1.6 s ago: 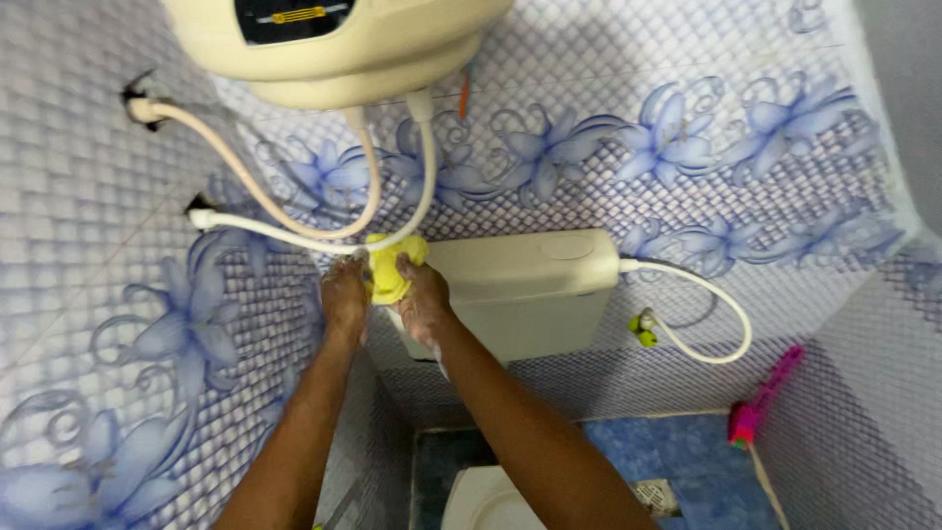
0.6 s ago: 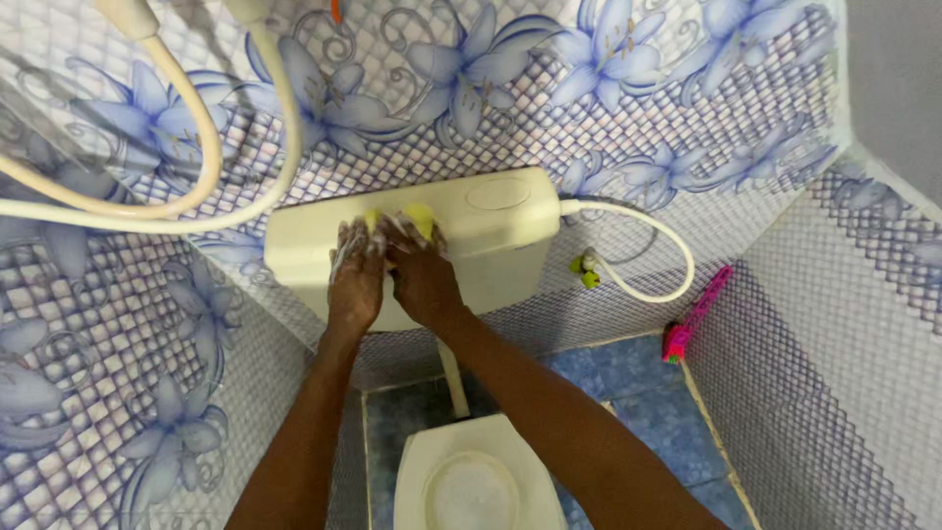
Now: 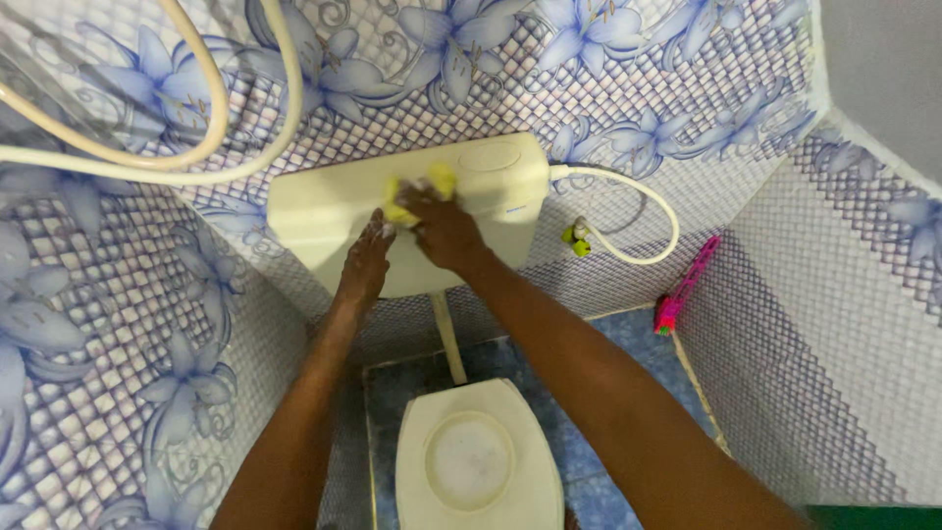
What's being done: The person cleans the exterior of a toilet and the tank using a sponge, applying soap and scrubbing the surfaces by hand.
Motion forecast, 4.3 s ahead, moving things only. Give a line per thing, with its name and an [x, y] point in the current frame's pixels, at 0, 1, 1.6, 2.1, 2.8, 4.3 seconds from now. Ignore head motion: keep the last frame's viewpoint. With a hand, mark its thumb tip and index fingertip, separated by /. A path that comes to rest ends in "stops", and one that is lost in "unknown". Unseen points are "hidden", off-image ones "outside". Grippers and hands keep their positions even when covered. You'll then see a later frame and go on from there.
yellow sponge: [419, 193] [413, 175] [384, 245] [385, 293] [417, 391] [485, 464]
left hand: [388, 228]/[381, 214] [415, 181]/[374, 144] [360, 243]/[368, 214] [372, 300]/[354, 268] [411, 397]/[421, 362] [476, 490]/[457, 456]
right hand: [424, 227]/[407, 194] [435, 186]/[415, 170] [383, 251]/[368, 222] [379, 321]/[373, 265] [430, 419]/[406, 357] [506, 456]/[487, 435]

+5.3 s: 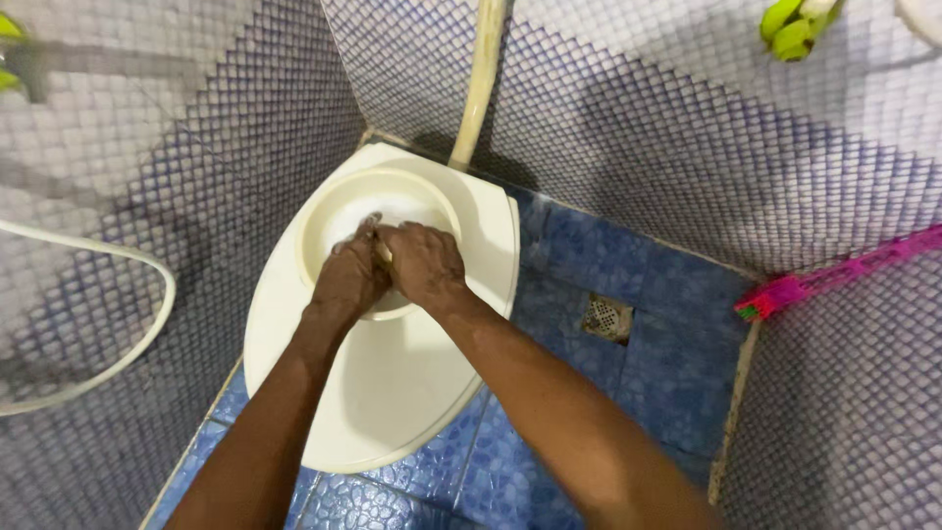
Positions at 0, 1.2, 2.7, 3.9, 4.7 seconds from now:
yellow sponge: [383, 250] [378, 215] [393, 261] [165, 433] [228, 408]
cream plastic bowl: [378, 240] [378, 240] [379, 247] [147, 416] [211, 404]
left hand: [382, 261]/[371, 223] [357, 221]/[360, 199] [394, 323]/[375, 300] [203, 459]/[188, 429] [251, 441]/[245, 405]
right hand: [389, 256]/[384, 238] [398, 222]/[372, 193] [406, 267]/[383, 249] [172, 434]/[146, 430] [250, 404]/[213, 406]

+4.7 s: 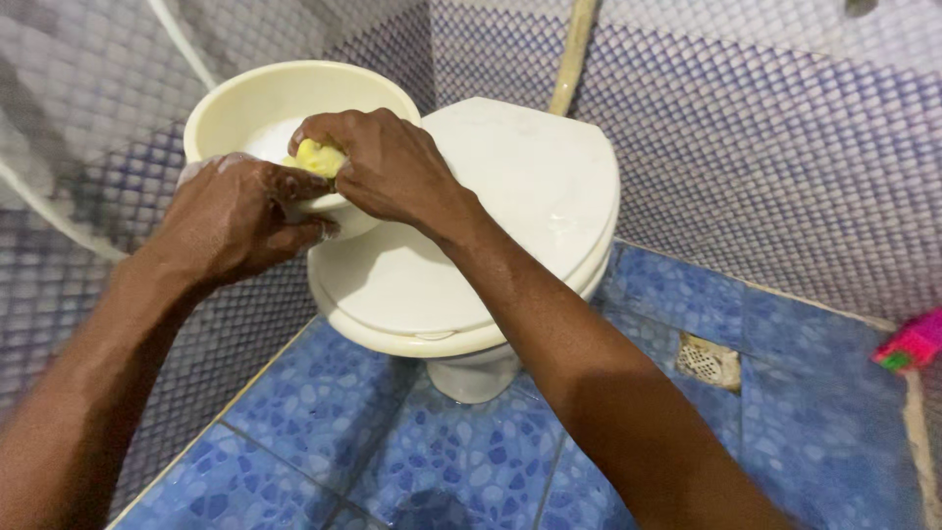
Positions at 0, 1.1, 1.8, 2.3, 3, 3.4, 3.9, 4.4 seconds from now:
yellow sponge: [316, 158] [687, 161] [717, 164] [703, 256] [618, 343] [612, 336] [675, 157] [566, 167]
cream plastic bowl: [302, 140] [717, 144] [768, 142] [740, 235] [621, 327] [605, 327] [673, 323] [673, 323]
left hand: [321, 234]/[326, 190] [678, 228]/[679, 199] [707, 237]/[699, 206] [704, 310]/[706, 291] [609, 378]/[612, 374] [598, 374]/[600, 364] [689, 204]/[687, 183] [561, 189]/[553, 173]
right hand: [342, 159]/[301, 150] [702, 169]/[668, 152] [739, 169]/[718, 148] [711, 262]/[699, 245] [631, 354]/[617, 335] [629, 342]/[616, 326] [682, 184]/[696, 156] [579, 177]/[568, 176]

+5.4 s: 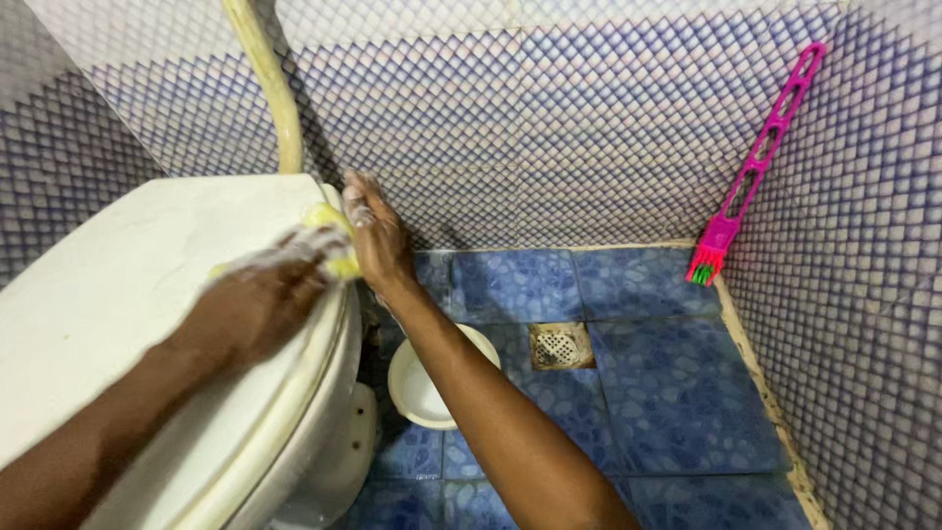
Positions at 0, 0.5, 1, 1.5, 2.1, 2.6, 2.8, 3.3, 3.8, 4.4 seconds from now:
yellow sponge: [316, 246] [267, 212] [289, 219] [304, 256] [256, 203] [294, 207] [279, 213] [295, 206] [295, 206] [213, 326]
left hand: [311, 254]/[315, 230] [263, 238]/[260, 219] [301, 236]/[302, 214] [309, 235]/[309, 211] [255, 224]/[249, 201] [283, 238]/[291, 214] [236, 243]/[249, 205] [221, 255]/[223, 234] [211, 270]/[219, 252] [208, 269]/[226, 253]
right hand: [357, 198]/[352, 174] [350, 207]/[344, 187] [342, 209]/[338, 177] [347, 210]/[340, 179] [367, 219]/[359, 193] [272, 242]/[261, 196] [240, 241]/[271, 205] [296, 218]/[309, 187] [270, 240]/[290, 203] [213, 365]/[232, 313]

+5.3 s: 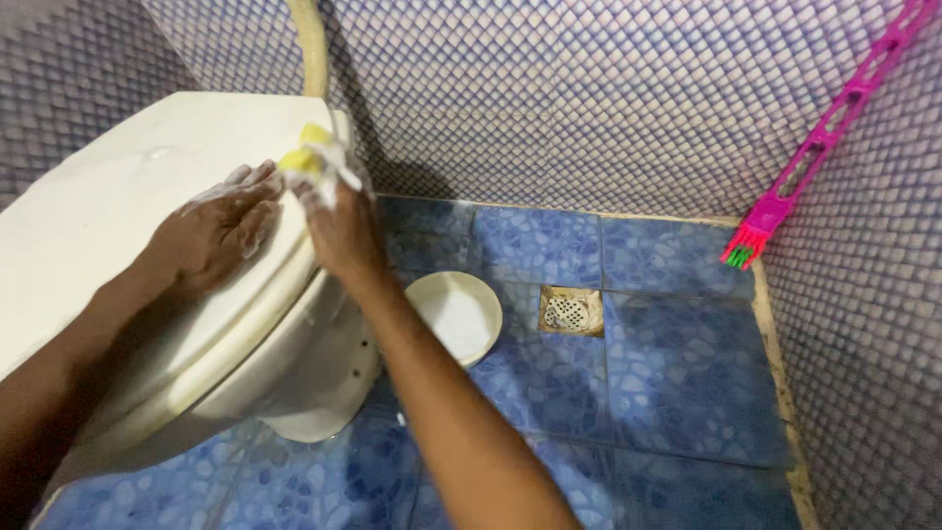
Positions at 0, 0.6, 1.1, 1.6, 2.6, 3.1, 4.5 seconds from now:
yellow sponge: [311, 155] [237, 224] [245, 210] [305, 153] [317, 185] [317, 199] [321, 212]
left hand: [263, 213]/[274, 186] [191, 172]/[216, 165] [218, 203]/[221, 194] [228, 240]/[228, 207] [252, 192]/[289, 181] [269, 205]/[298, 187] [282, 217]/[297, 193]
right hand: [285, 189]/[300, 172] [227, 255]/[248, 208] [268, 212]/[291, 170] [269, 188]/[299, 163] [301, 220]/[315, 194] [296, 257]/[314, 216] [313, 263]/[319, 235]

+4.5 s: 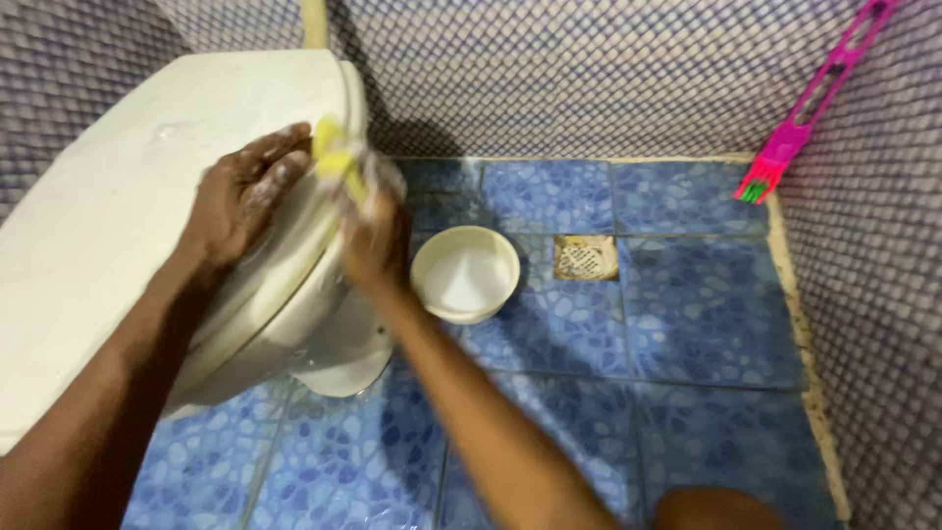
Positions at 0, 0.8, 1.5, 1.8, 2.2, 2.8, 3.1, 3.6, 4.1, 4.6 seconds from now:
yellow sponge: [337, 156] [333, 183] [367, 132] [339, 158] [346, 133] [335, 202] [352, 136] [343, 157] [323, 83] [302, 53]
left hand: [299, 163]/[309, 141] [266, 159]/[288, 128] [281, 153]/[303, 134] [247, 114]/[297, 114] [289, 125]/[315, 129] [302, 109]/[324, 104] [310, 92]/[323, 95] [306, 56]/[320, 62] [285, 40]/[324, 61] [276, 53]/[275, 31]
right hand: [335, 209]/[337, 183] [328, 213]/[323, 191] [354, 179]/[368, 153] [343, 195]/[346, 180] [346, 179]/[353, 149] [341, 191]/[353, 159] [347, 187]/[347, 171] [335, 165]/[357, 133] [324, 117]/[332, 80] [307, 84]/[318, 80]

